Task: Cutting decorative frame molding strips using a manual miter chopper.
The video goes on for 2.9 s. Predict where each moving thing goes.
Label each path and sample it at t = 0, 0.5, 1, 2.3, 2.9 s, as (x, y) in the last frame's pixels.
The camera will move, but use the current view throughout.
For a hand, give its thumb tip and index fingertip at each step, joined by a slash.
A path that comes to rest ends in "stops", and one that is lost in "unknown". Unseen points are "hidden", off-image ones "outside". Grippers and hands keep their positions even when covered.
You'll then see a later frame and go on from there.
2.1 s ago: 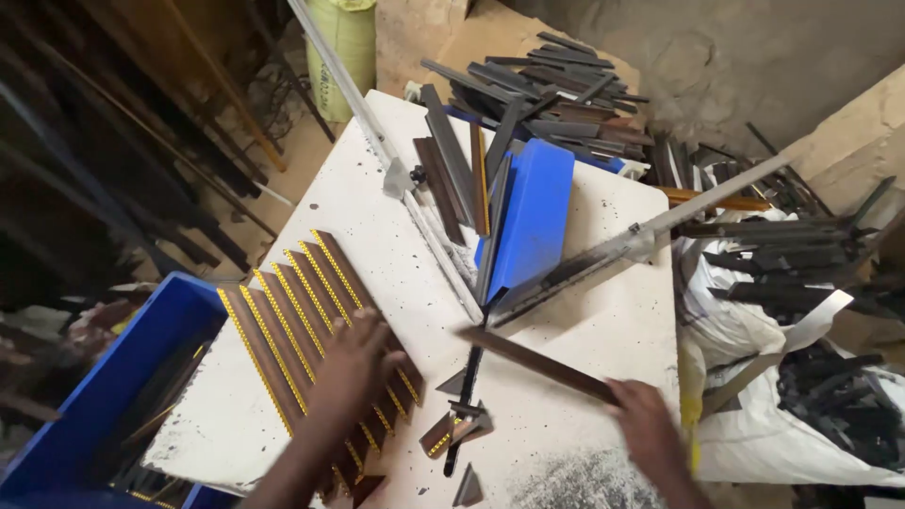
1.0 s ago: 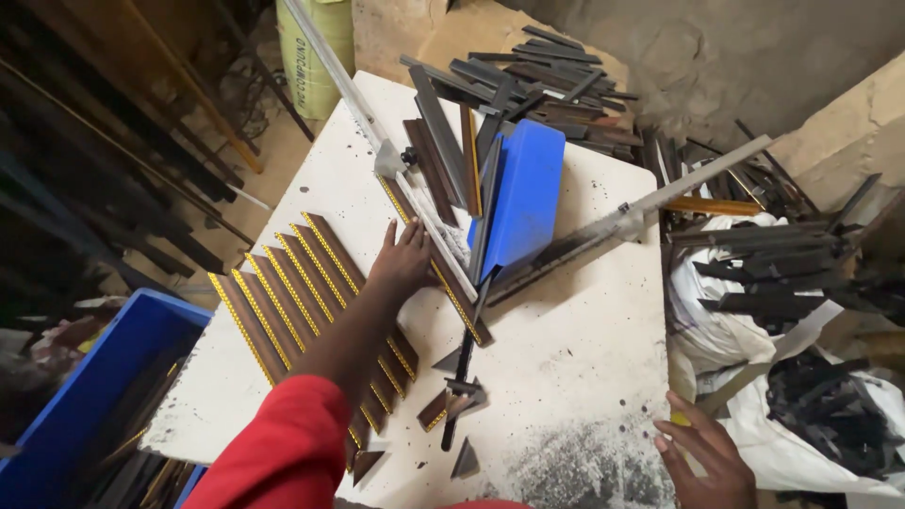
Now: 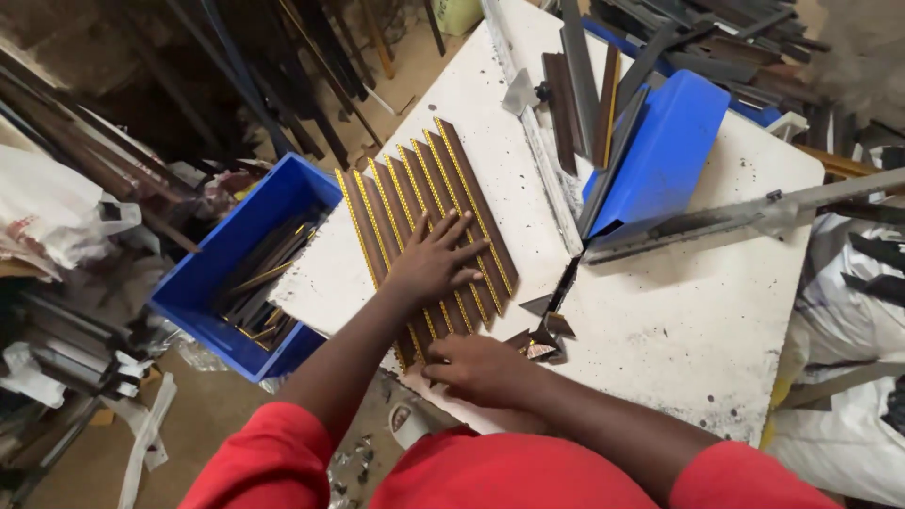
short brown gold-trimmed molding strip: (477, 206) (477, 206) (477, 206) (477, 206) (504, 226)
batch of gold-trimmed molding strips: (417, 247) (417, 247) (417, 247) (437, 237) (449, 241)
short brown gold-trimmed molding strip: (465, 222) (465, 222) (465, 222) (465, 222) (487, 229)
left hand: (485, 273)/(489, 238) (482, 268)/(489, 237) (483, 267)/(490, 237) (461, 261)/(459, 223) (427, 235)/(394, 210)
right hand: (446, 396)/(432, 376) (464, 381)/(441, 371) (483, 376)/(459, 371) (752, 286)/(772, 275) (510, 258)/(513, 231)

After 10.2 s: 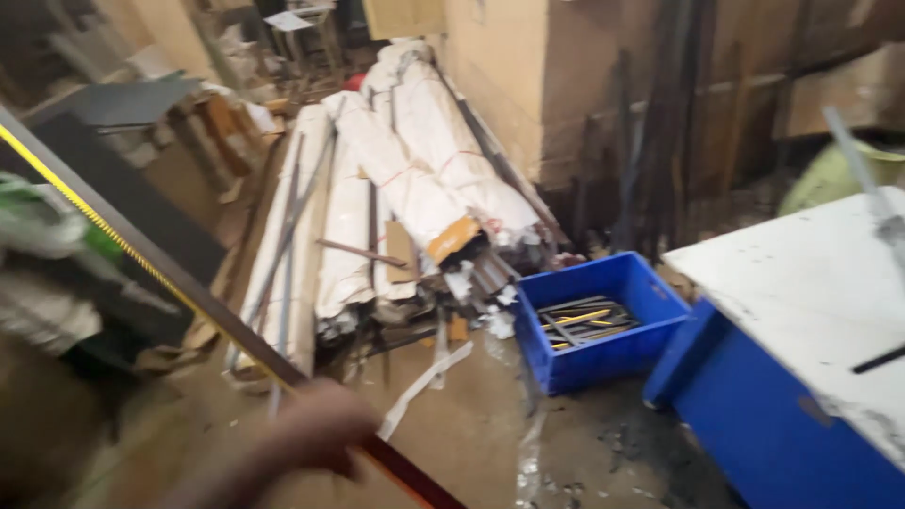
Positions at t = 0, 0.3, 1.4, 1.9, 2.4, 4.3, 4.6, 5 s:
long brown gold-trimmed molding strip: hidden hidden (856, 337) (875, 338) (848, 360) (868, 359) (849, 328) (810, 324)

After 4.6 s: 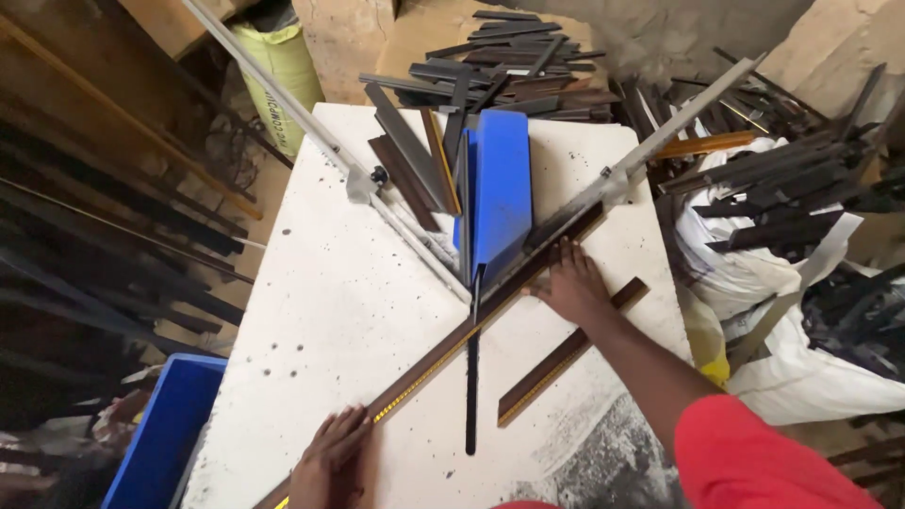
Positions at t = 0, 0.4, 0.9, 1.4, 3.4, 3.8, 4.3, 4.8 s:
long brown gold-trimmed molding strip: (417, 378) (390, 401) (470, 381) (466, 349) (465, 346) (432, 359) (404, 398) (478, 378)
short brown gold-trimmed molding strip: hidden (551, 299) (673, 441) stops
short brown gold-trimmed molding strip: hidden hidden hidden hidden hidden hidden (584, 336) (653, 421)
left hand: (361, 465)/(369, 416) (355, 450)/(369, 415) (455, 418)/(469, 390) (368, 456)/(372, 432) (355, 453)/(353, 432) (361, 435)/(369, 409) (354, 448)/(362, 418) (443, 416)/(449, 396)
right hand: (525, 291)/(558, 249) (532, 317)/(555, 283) (499, 393)/(515, 346) (534, 310)/(555, 270) (531, 301)/(563, 253) (533, 286)/(569, 245) (545, 339)/(554, 306) (510, 371)/(527, 327)

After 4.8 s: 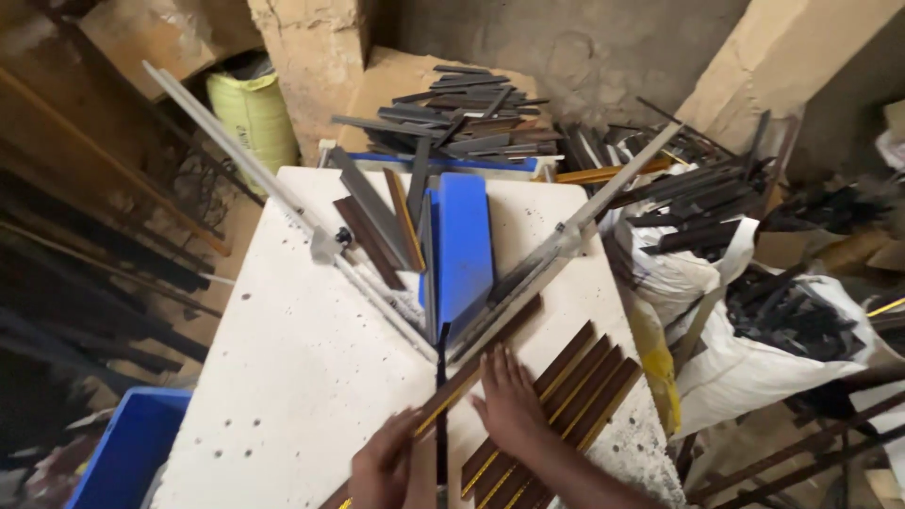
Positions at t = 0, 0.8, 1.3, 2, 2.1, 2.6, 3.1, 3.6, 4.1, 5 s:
long brown gold-trimmed molding strip: (438, 404) (392, 397) (352, 444) (442, 386) (439, 383) (403, 392) (348, 438) (434, 401) (441, 378) (407, 389)
short brown gold-trimmed molding strip: hidden hidden (519, 348) (548, 384) stops
short brown gold-trimmed molding strip: hidden hidden hidden hidden hidden hidden (518, 318) (541, 380) stops
left hand: (404, 445)/(410, 424) (322, 480)/(333, 449) (325, 492)/(334, 455) (376, 478)/(382, 452) (355, 493)/(358, 463) (329, 484)/(337, 445) (327, 466)/(335, 443) (410, 407)/(410, 392) (333, 498)/(333, 474) (325, 479)/(341, 441)
right hand: (469, 395)/(484, 352) (489, 322)/(523, 276) (497, 366)/(513, 327) (503, 344)/(519, 306) (505, 335)/(522, 298) (492, 323)/(529, 276) (500, 346)/(521, 311) (469, 391)/(485, 351) (515, 322)/(531, 291) (503, 320)/(532, 278)

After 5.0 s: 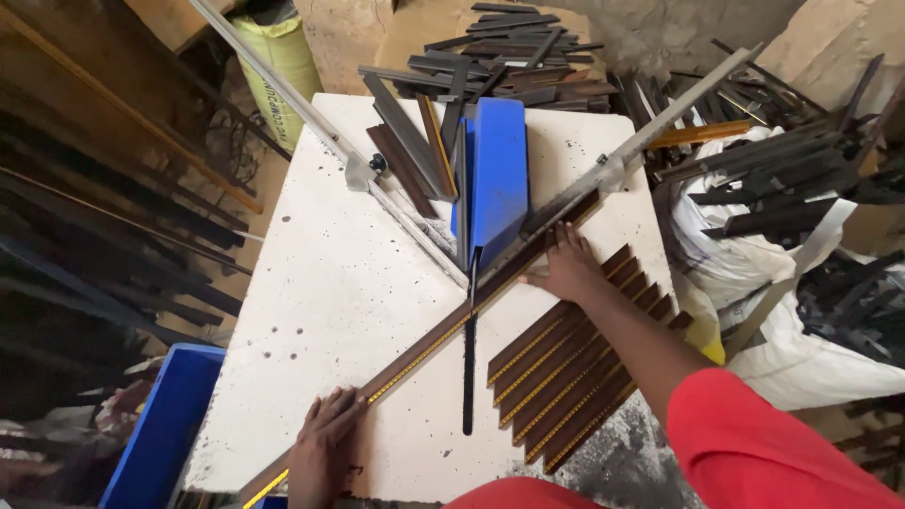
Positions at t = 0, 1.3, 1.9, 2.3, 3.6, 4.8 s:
long brown gold-trimmed molding strip: (424, 346) (524, 274) (529, 264) (530, 314) (428, 273) (373, 362)
left hand: (347, 429)/(360, 395) (320, 413)/(316, 394) (319, 400)/(316, 380) (322, 416)/(322, 395) (442, 301)/(420, 258) (399, 420)/(369, 377)
right hand: (522, 279)/(553, 235) (513, 297)/(546, 256) (518, 294)/(541, 265) (587, 271)/(576, 257) (676, 384)/(671, 368) (613, 329)/(611, 316)

